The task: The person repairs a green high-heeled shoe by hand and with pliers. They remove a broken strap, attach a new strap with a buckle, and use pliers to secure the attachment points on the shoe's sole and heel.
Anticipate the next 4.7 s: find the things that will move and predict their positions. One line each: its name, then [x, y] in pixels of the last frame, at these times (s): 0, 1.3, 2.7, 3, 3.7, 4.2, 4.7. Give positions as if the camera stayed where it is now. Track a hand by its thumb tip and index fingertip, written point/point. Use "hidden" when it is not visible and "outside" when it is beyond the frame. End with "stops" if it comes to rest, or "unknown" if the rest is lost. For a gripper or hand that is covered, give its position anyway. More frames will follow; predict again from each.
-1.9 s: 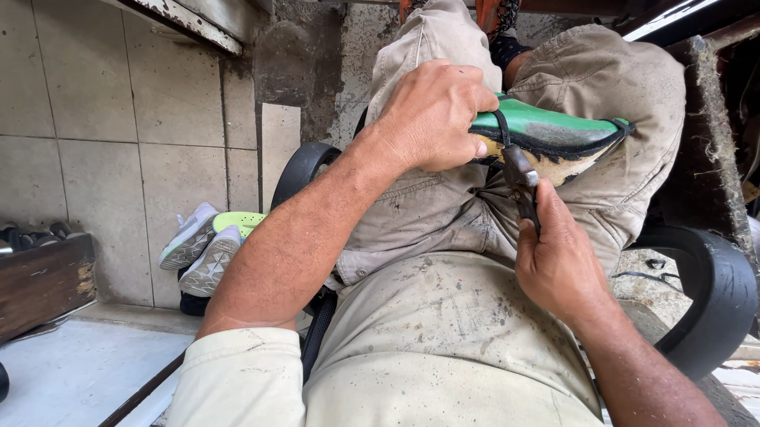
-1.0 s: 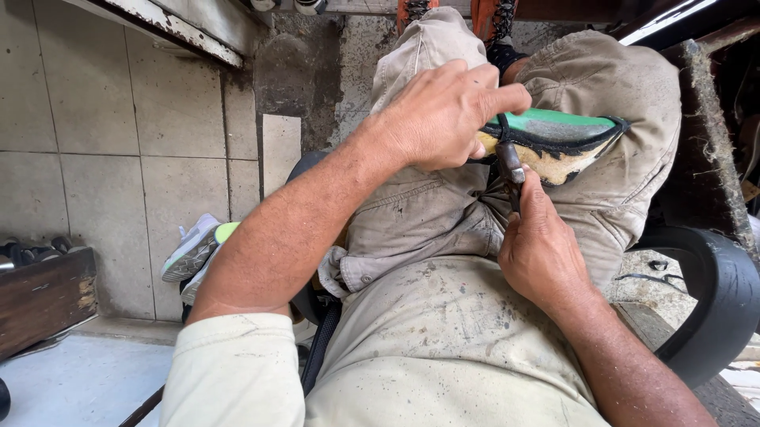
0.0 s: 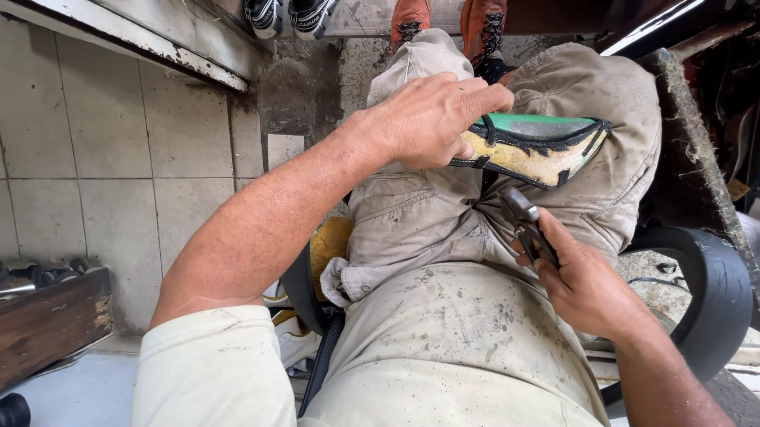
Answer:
dark metal pliers: [530, 230] [511, 184] [517, 203] [516, 191] [537, 194] [516, 193] [502, 193]
left hand: [458, 149]/[497, 109] [469, 156]/[479, 134] [466, 163]/[473, 140] [463, 168]/[473, 141] [466, 170]/[474, 133] [468, 166]/[469, 136] [470, 162]/[470, 135]
right hand: [545, 265]/[537, 208] [519, 228]/[506, 161] [520, 228]/[512, 175] [515, 212]/[512, 168] [538, 222]/[540, 170] [513, 225]/[513, 201] [498, 228]/[513, 181]

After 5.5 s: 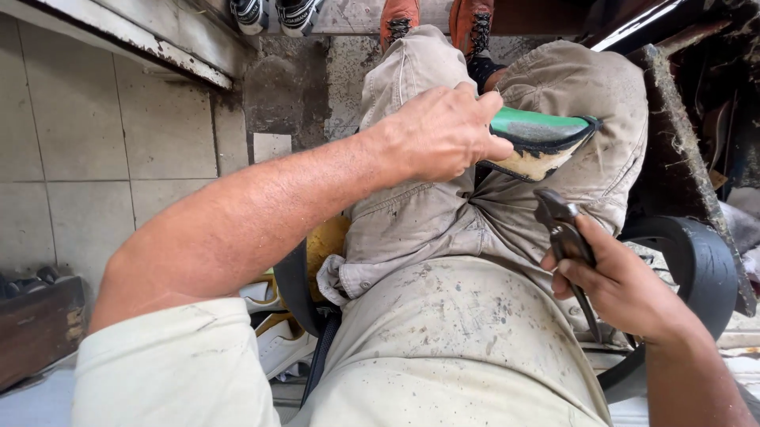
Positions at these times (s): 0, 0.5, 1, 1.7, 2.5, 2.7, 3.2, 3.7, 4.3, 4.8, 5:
green shoe form with black-strapped sandal: [515, 138] [520, 124] [516, 128] [519, 120] [517, 115] [523, 113] [523, 122] [530, 129] [529, 163] stops
dark metal pliers: [568, 241] [543, 153] [517, 134] [556, 105] [605, 123] [523, 129] [522, 126] [510, 143] outside [559, 146] [614, 170]
left hand: [494, 145]/[487, 151] [483, 122]/[488, 124] [474, 121]/[481, 129] [486, 150]/[471, 54] [484, 147]/[469, 40] [483, 143]/[469, 34] [481, 151]/[471, 53] [475, 159]/[484, 73] [498, 205]/[530, 133] [506, 207]/[519, 144] [509, 206]/[519, 143]
right hand: [564, 262]/[553, 249] [548, 189]/[575, 111] [511, 180]/[533, 99] [534, 177]/[536, 111] [559, 180]/[601, 111] [522, 191]/[527, 120] [516, 192]/[514, 125] [516, 203]/[516, 149] [752, 246]/outside [581, 202]/[578, 156] [609, 214]/[660, 181]

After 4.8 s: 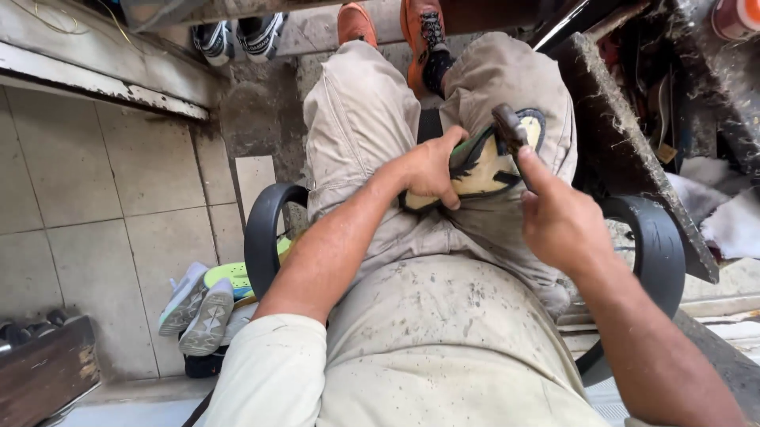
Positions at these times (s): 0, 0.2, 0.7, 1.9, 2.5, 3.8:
green shoe form with black-strapped sandal: [475, 164] [478, 161] [476, 129] [454, 151] [461, 224] outside
dark metal pliers: [515, 140] [565, 158] [585, 118] [516, 261] stops
left hand: [460, 208]/[467, 145] [464, 206]/[467, 145] [477, 178]/[457, 101] [443, 176]/[452, 144] [416, 192]/[440, 141] [387, 158]/[363, 101]
right hand: [524, 196]/[516, 153] [542, 207]/[578, 172] [566, 195]/[594, 131] [546, 291]/[549, 255] [496, 198]/[490, 145] outside

